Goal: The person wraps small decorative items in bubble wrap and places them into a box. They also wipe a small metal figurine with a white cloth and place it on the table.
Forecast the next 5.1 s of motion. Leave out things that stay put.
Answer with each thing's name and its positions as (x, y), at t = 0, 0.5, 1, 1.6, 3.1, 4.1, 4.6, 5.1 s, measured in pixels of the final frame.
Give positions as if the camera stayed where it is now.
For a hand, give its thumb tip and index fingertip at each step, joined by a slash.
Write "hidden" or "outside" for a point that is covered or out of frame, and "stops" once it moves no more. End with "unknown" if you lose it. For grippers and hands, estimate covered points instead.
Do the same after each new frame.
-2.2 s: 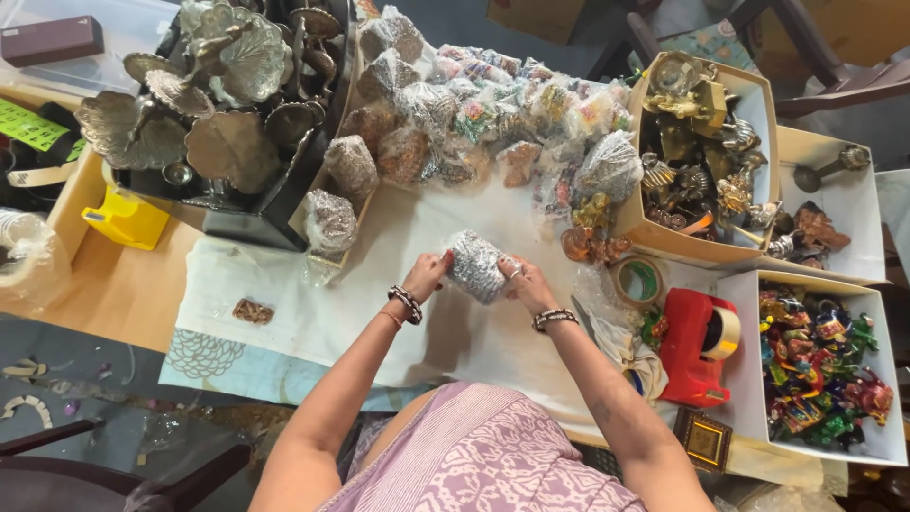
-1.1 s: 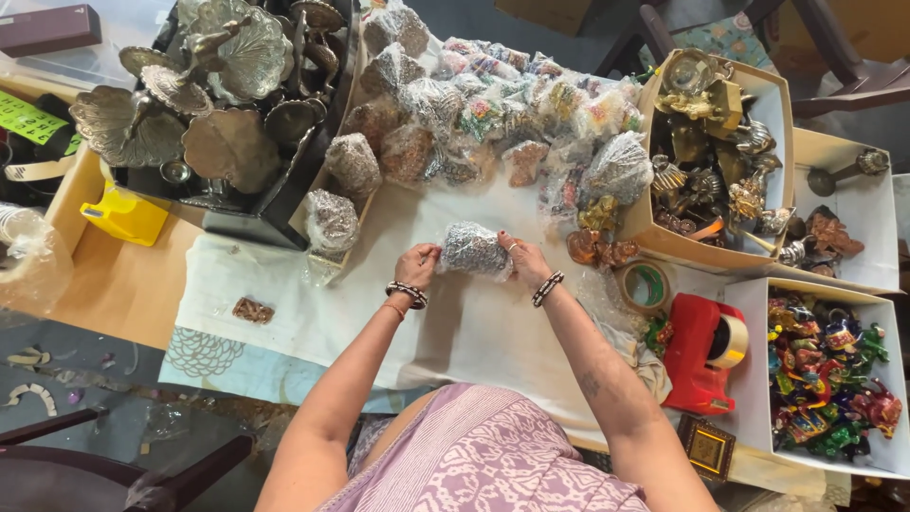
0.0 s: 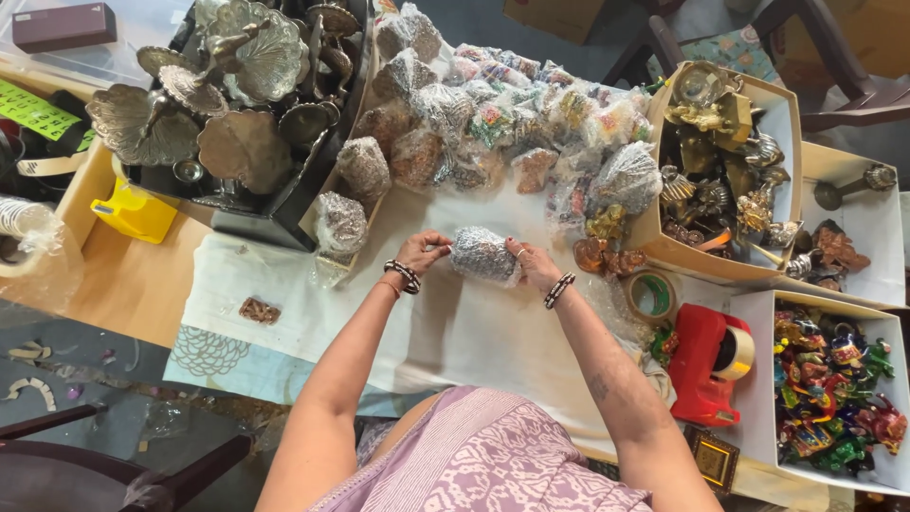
large bubble-wrapped silver item: (485, 256) (487, 257) (486, 260) (486, 232) (409, 73) (408, 80) (397, 79) (402, 86)
left hand: (449, 249)/(451, 244) (454, 250)/(457, 246) (452, 256)/(450, 251) (461, 233)/(451, 236) (415, 94)/(373, 57) (418, 95)/(373, 73) (446, 119)/(435, 63) (427, 119)/(448, 86)
right hand: (509, 238)/(502, 255) (516, 242)/(510, 252) (516, 272)/(513, 252) (514, 241)/(511, 225) (433, 80)/(440, 124) (474, 243)/(481, 222) (520, 319)/(518, 290) (521, 320)/(519, 292)

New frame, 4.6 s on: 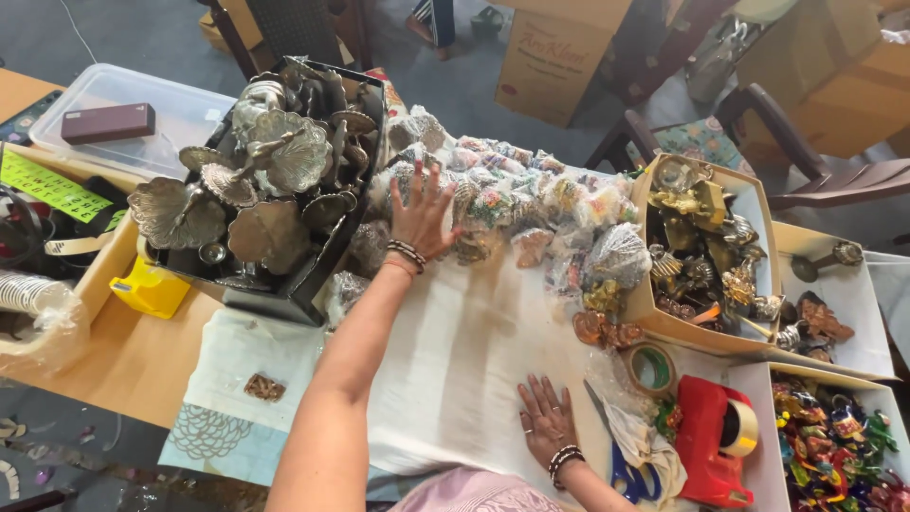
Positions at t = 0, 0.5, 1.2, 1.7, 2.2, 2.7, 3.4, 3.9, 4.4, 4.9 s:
left hand: (453, 221)/(446, 175) (434, 216)/(454, 189) (435, 241)/(456, 201) (435, 223)/(450, 202) (471, 310)/(486, 275) (465, 401)/(468, 368) (454, 420)/(461, 385) (432, 430)/(444, 398) (463, 397)/(475, 381) (540, 318)/(555, 290)
right hand: (525, 413)/(521, 383) (525, 415)/(523, 385) (524, 412)/(522, 383) (523, 413)/(521, 384) (522, 413)/(520, 383) (521, 412)/(520, 385) (514, 418)/(513, 388) (513, 507)/(515, 459) (517, 443)/(532, 420) (521, 434)/(536, 400)

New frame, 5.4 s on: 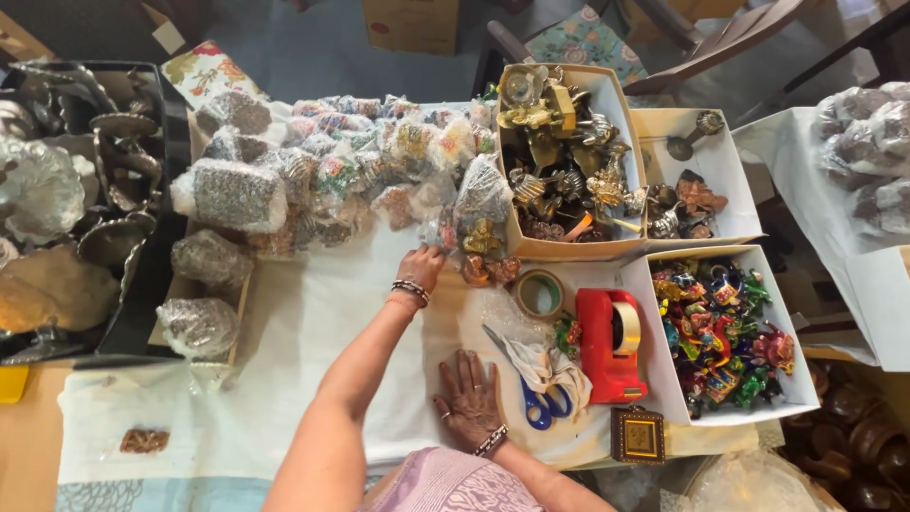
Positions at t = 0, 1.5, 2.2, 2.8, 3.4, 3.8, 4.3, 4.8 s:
small bubble-wrapped pink figurine: (438, 232) (422, 325) (416, 325) (417, 290) (425, 309) (454, 249) (419, 233) (427, 233)
left hand: (436, 262)/(440, 259) (414, 334)/(421, 325) (408, 351)/(411, 324) (381, 277)/(401, 282) (393, 298)/(409, 295) (370, 320)/(362, 288) stops
right hand: (437, 399)/(445, 360) (421, 341)/(432, 317) (422, 354)/(430, 332) (448, 364)/(460, 338) (431, 305)/(434, 297) (455, 249)/(465, 243) (416, 232)/(429, 231) (432, 232)/(443, 227)

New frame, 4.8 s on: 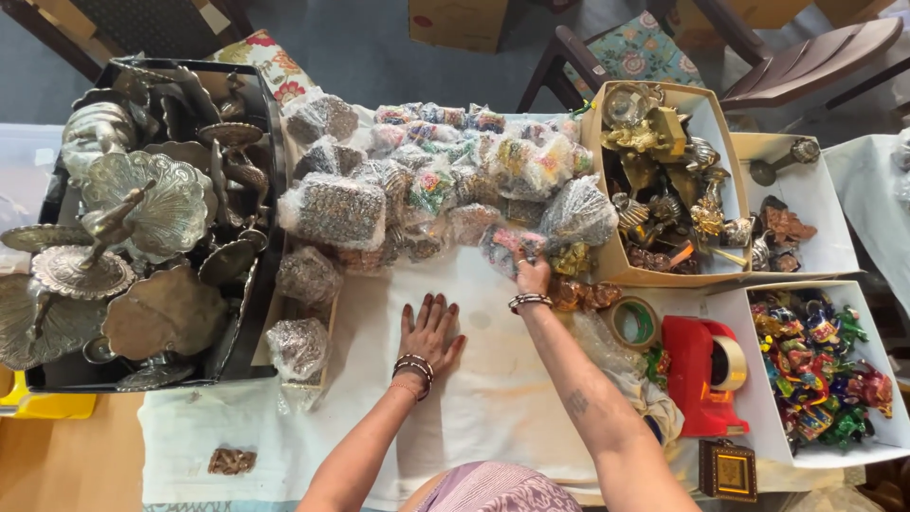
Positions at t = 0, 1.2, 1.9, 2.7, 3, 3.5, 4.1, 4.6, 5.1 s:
small bubble-wrapped pink figurine: (512, 246) (526, 225) stops
left hand: (461, 336)/(452, 303) (465, 336)/(457, 302) (467, 331)/(460, 296) (522, 377)/(513, 340) (546, 395)/(532, 356) (557, 406)/(543, 366) (558, 404)/(544, 365) (560, 404)/(546, 365) (585, 408)/(574, 371)
right hand: (517, 245)/(525, 240) (502, 321)/(507, 302) (556, 456)/(554, 426) (664, 472)/(660, 459) (823, 497)/(822, 492) outside outside outside/(845, 507) outside

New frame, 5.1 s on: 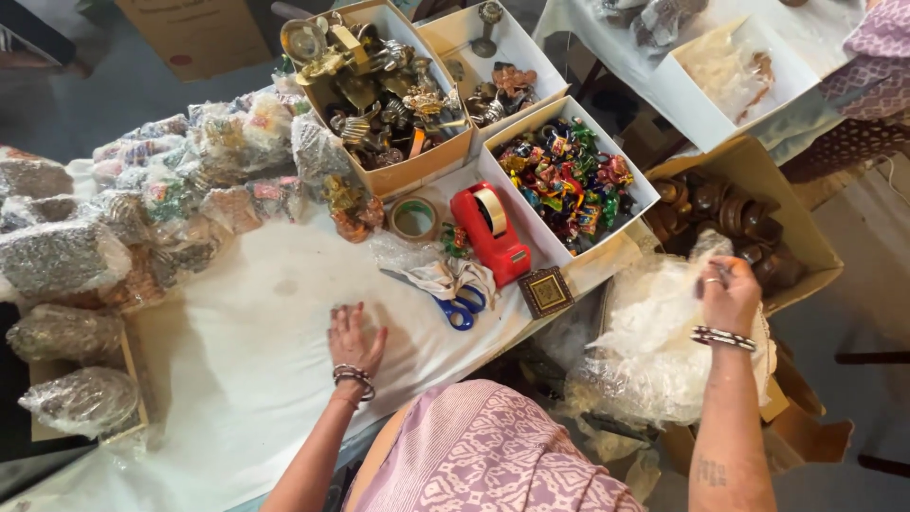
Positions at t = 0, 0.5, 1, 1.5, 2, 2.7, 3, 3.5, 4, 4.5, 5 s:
small clear bubble wrap sheet: (400, 252) (400, 252) (402, 254) (393, 252) (353, 263) (340, 306) (338, 312) (279, 354) (79, 379) outside outside
large crumpled bubble wrap: (665, 327) (667, 334) (649, 330) (664, 330) (658, 344) (634, 368) stops
left hand: (384, 327)/(359, 301) (394, 268)/(372, 240) (396, 265)/(388, 258) (369, 253)/(364, 256) (309, 258)/(306, 263) (328, 360)/(328, 344) (331, 397)/(330, 369) (295, 341)/(268, 316) (273, 342)/(254, 315) (292, 369)/(282, 334) (291, 369)/(278, 336)
right hand: (703, 268)/(705, 263) (716, 311)/(751, 302) (666, 314)/(687, 306) (610, 334)/(619, 317) (665, 308)/(669, 304) (364, 352)/(352, 325) (362, 383)/(344, 356) (331, 403)/(319, 377) (337, 387)/(326, 362) (337, 386)/(326, 362) (413, 260)/(419, 256)

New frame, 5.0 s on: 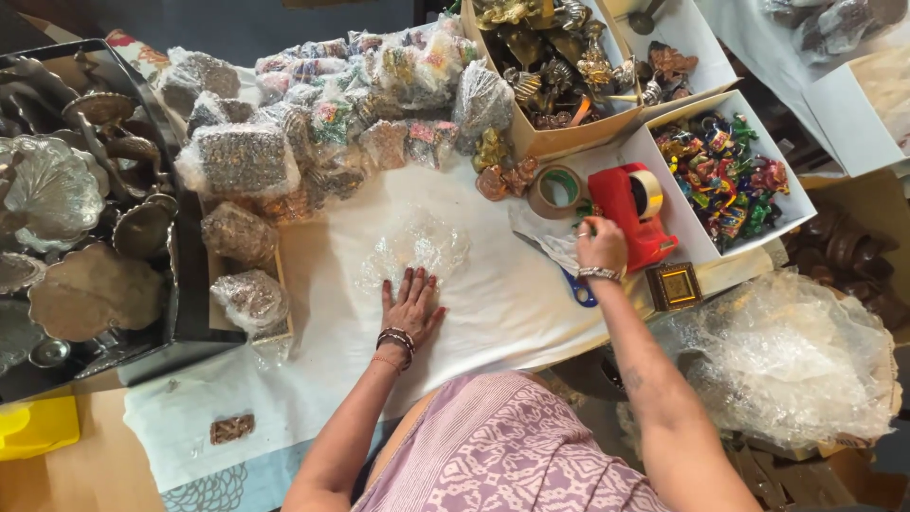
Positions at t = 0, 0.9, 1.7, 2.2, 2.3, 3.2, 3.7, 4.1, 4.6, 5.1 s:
small clear bubble wrap sheet: (415, 252) (415, 252) (415, 252) (415, 252) (415, 252) (415, 252) (415, 252) (415, 252) (410, 320) (410, 318)
small green and orange figurine: (584, 216) (597, 222) (481, 257) (477, 269) (478, 268) (448, 274) (449, 293) (449, 293) (440, 289) (459, 287)
left hand: (442, 308)/(432, 274) (439, 302)/(436, 278) (478, 318)/(464, 286) (459, 355)/(461, 323) (461, 357)/(463, 324) (449, 346)/(455, 327) (449, 341)/(453, 333) (452, 343)/(456, 330) (454, 326)/(454, 321) (448, 289)/(447, 285)
right hand: (581, 224)/(584, 222) (594, 231)/(615, 220) (491, 262)/(494, 248) (486, 273)/(488, 263) (488, 269)/(488, 260) (457, 279)/(453, 270) (465, 309)/(456, 290) (464, 307)/(447, 288) (458, 303)/(439, 292) (467, 284)/(463, 270)

